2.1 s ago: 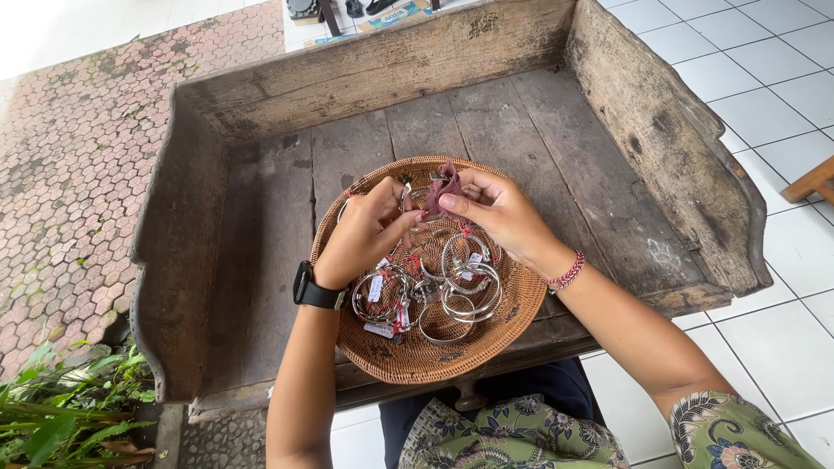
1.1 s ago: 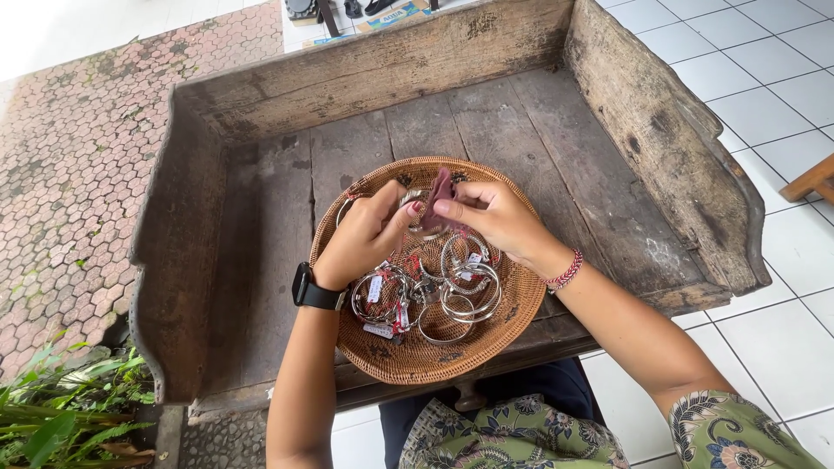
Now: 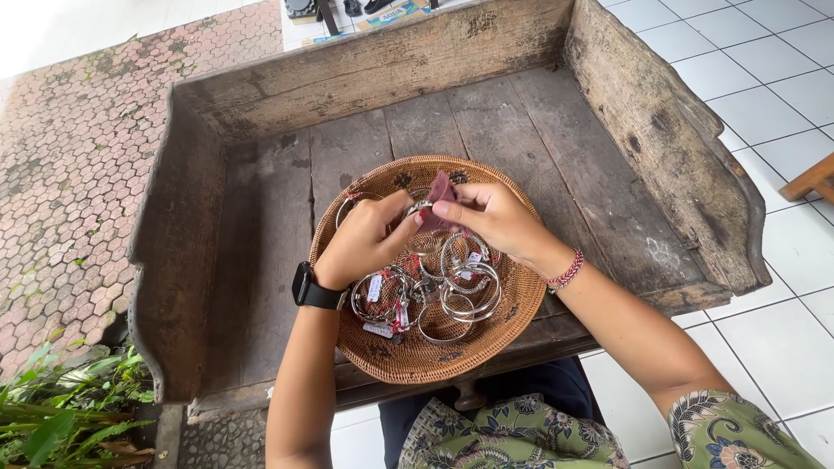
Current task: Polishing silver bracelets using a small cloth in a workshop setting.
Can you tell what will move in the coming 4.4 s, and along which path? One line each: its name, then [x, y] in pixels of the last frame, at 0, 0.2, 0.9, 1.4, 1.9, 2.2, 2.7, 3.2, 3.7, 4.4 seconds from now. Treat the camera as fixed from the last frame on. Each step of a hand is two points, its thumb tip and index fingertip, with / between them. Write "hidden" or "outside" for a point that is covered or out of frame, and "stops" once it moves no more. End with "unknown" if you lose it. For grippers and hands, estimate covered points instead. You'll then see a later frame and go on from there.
wide patterned silver bracelet: [420, 210] [428, 199] [425, 210] [426, 232] [422, 209] [423, 230] [422, 216] [422, 211] [427, 203] [420, 202]
small maroon polishing cloth: [439, 199] [454, 181] [443, 199] [440, 219] [443, 191] [438, 209] [441, 201] [441, 195] stops
left hand: [419, 218]/[411, 227] [414, 214]/[409, 225] [419, 216]/[414, 234] [423, 222]/[413, 248] [403, 199]/[409, 210] [422, 235]/[417, 248] [421, 226]/[418, 238] [416, 215]/[417, 228] [415, 214]/[415, 224] [412, 210]/[411, 221]
right hand: [434, 207]/[431, 213] [453, 179]/[445, 190] [436, 200]/[429, 209] [422, 219]/[417, 231] [438, 198]/[430, 193] [426, 222]/[424, 221] [435, 205]/[432, 207] [436, 198]/[432, 203] [442, 190]/[432, 181] [438, 197]/[432, 175]

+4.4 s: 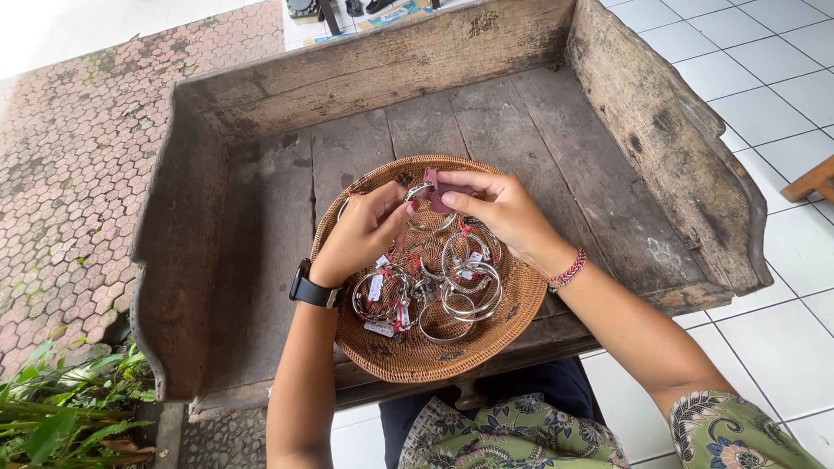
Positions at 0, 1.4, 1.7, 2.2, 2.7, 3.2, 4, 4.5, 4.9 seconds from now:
wide patterned silver bracelet: [421, 201] [422, 211] [422, 202] [420, 200] [420, 205] [412, 187] [411, 184] [415, 202] [414, 187]
left hand: [413, 209]/[412, 220] [423, 221]/[420, 228] [414, 213]/[416, 217] [410, 209]/[414, 217] [416, 215]/[420, 214] [398, 195]/[407, 197] [390, 188]/[400, 193] [410, 208]/[416, 214] [397, 195]/[405, 199]
right hand: [439, 195]/[433, 174] [443, 202]/[437, 195] [443, 194]/[433, 185] [444, 191]/[439, 183] [440, 199]/[434, 188] [445, 194]/[438, 178] [441, 197]/[436, 185] [435, 202]/[430, 190] [437, 203]/[432, 192]

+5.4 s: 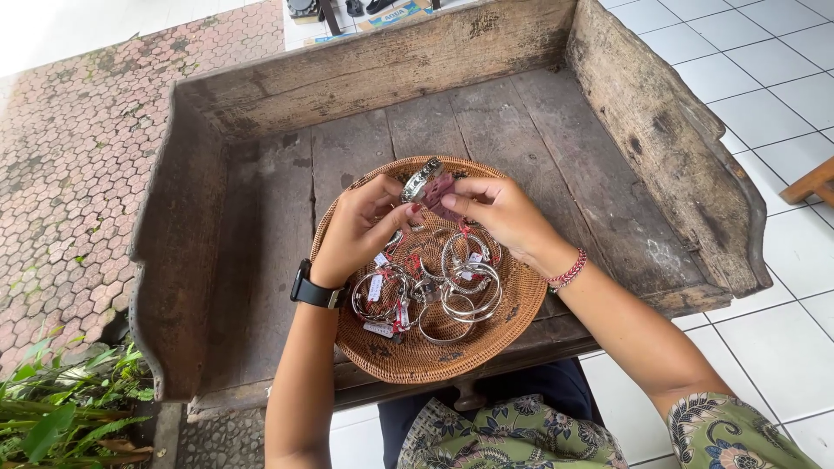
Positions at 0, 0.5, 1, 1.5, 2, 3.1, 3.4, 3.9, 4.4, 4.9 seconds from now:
wide patterned silver bracelet: [420, 181] [422, 191] [425, 199] [421, 196] [418, 195] [424, 201] [424, 204] [425, 207] stops
small maroon polishing cloth: [440, 194] [453, 180] [452, 184] [447, 191] [452, 196] [447, 210] [448, 208] [449, 207] [449, 203] [456, 205]
left hand: [414, 208]/[406, 204] [412, 207]/[401, 209] [412, 204]/[409, 227] [408, 195]/[411, 214] [398, 187]/[406, 210] [406, 201]/[420, 202] [406, 203]/[418, 204] [411, 205]/[419, 214] [411, 207]/[412, 225] [414, 216]/[412, 235]
right hand: [440, 194]/[435, 191] [462, 161]/[446, 167] [462, 184]/[446, 174] [461, 170]/[442, 178] [462, 196]/[446, 182] [446, 219]/[437, 203] [443, 218]/[435, 204] [445, 211]/[435, 202] [453, 210]/[437, 197] [457, 209]/[438, 199]

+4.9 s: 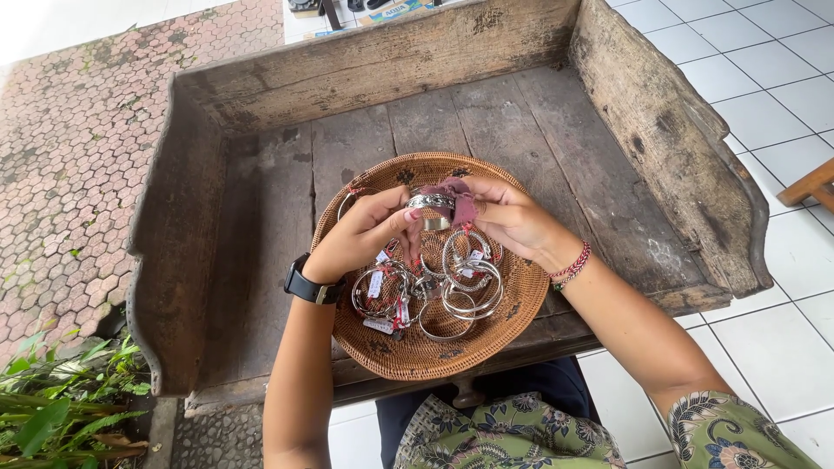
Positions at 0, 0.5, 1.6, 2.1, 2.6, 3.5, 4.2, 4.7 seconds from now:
small maroon polishing cloth: [460, 202] [458, 204] [455, 209] [449, 207] [442, 207] [445, 205] [446, 203] [437, 216]
left hand: [417, 212]/[415, 232] [419, 215]/[414, 233] [424, 216]/[423, 238] [427, 219]/[421, 246] [434, 224]/[416, 245] [423, 214]/[430, 220] [422, 215]/[430, 206] [424, 223]/[432, 223]
right hand: [460, 205]/[442, 195] [462, 208]/[450, 200] [456, 211]/[453, 218] [449, 211]/[444, 220] [438, 218]/[434, 212] [448, 202]/[436, 208] [451, 201]/[439, 207] [438, 214]/[433, 218]

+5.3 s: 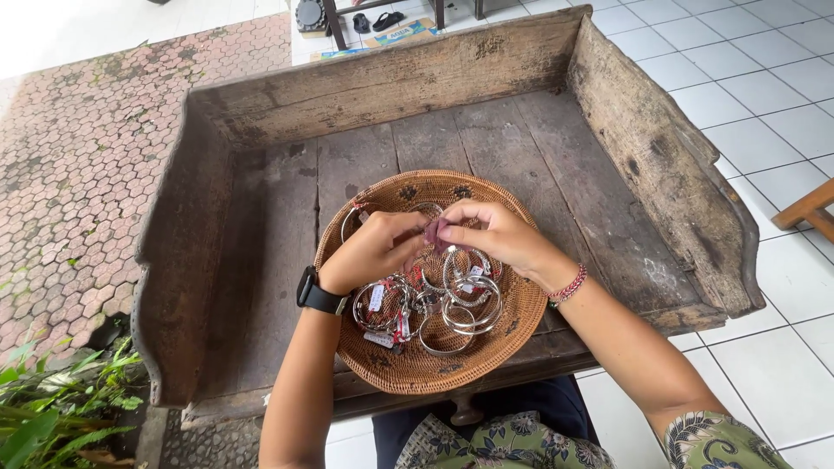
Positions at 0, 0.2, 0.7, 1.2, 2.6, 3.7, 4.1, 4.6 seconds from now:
wide patterned silver bracelet: [433, 234] [432, 225] [429, 234] [426, 210] [423, 218] [423, 245] [422, 229] [423, 232]
small maroon polishing cloth: [438, 232] [445, 223] [442, 236] [450, 212] [450, 222] [438, 244] [452, 222] [455, 221]
left hand: [427, 239]/[430, 246] [426, 228]/[429, 236] [425, 242]/[431, 246] [409, 216]/[419, 221] [414, 225]/[415, 239] [427, 250]/[431, 253] [416, 234]/[416, 244] [420, 239]/[416, 251]
right hand: [439, 231]/[437, 235] [446, 220]/[436, 224] [437, 238]/[437, 241] [451, 216]/[440, 212] [454, 226]/[443, 227] [435, 249]/[436, 251] [449, 233]/[433, 227] [449, 235]/[439, 233]

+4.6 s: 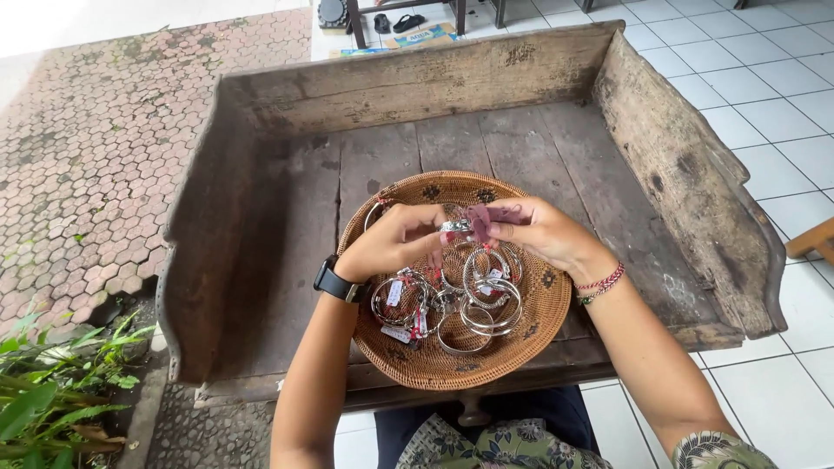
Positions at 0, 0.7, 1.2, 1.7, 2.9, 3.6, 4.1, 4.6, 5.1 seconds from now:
wide patterned silver bracelet: [456, 229] [458, 232] [464, 229] [469, 230] [469, 249] [458, 237] [461, 241] stops
small maroon polishing cloth: [486, 221] [478, 217] [481, 203] [491, 212] [497, 204] [476, 230] [487, 244] [479, 253] [486, 257]
left hand: [452, 236]/[447, 248] [462, 245]/[453, 254] [457, 243]/[457, 254] [457, 241]/[459, 239] [462, 255]/[465, 255] [457, 240]/[452, 246] [457, 248]/[461, 248] [462, 246]/[470, 240] [447, 246]/[458, 254]
right hand: [480, 235]/[469, 232] [478, 226]/[463, 216] [484, 210]/[474, 200] [488, 217]/[470, 202] [494, 207]/[501, 210] [486, 207]/[473, 206] [479, 231]/[475, 226] [474, 235]/[465, 217] [476, 235]/[472, 241]

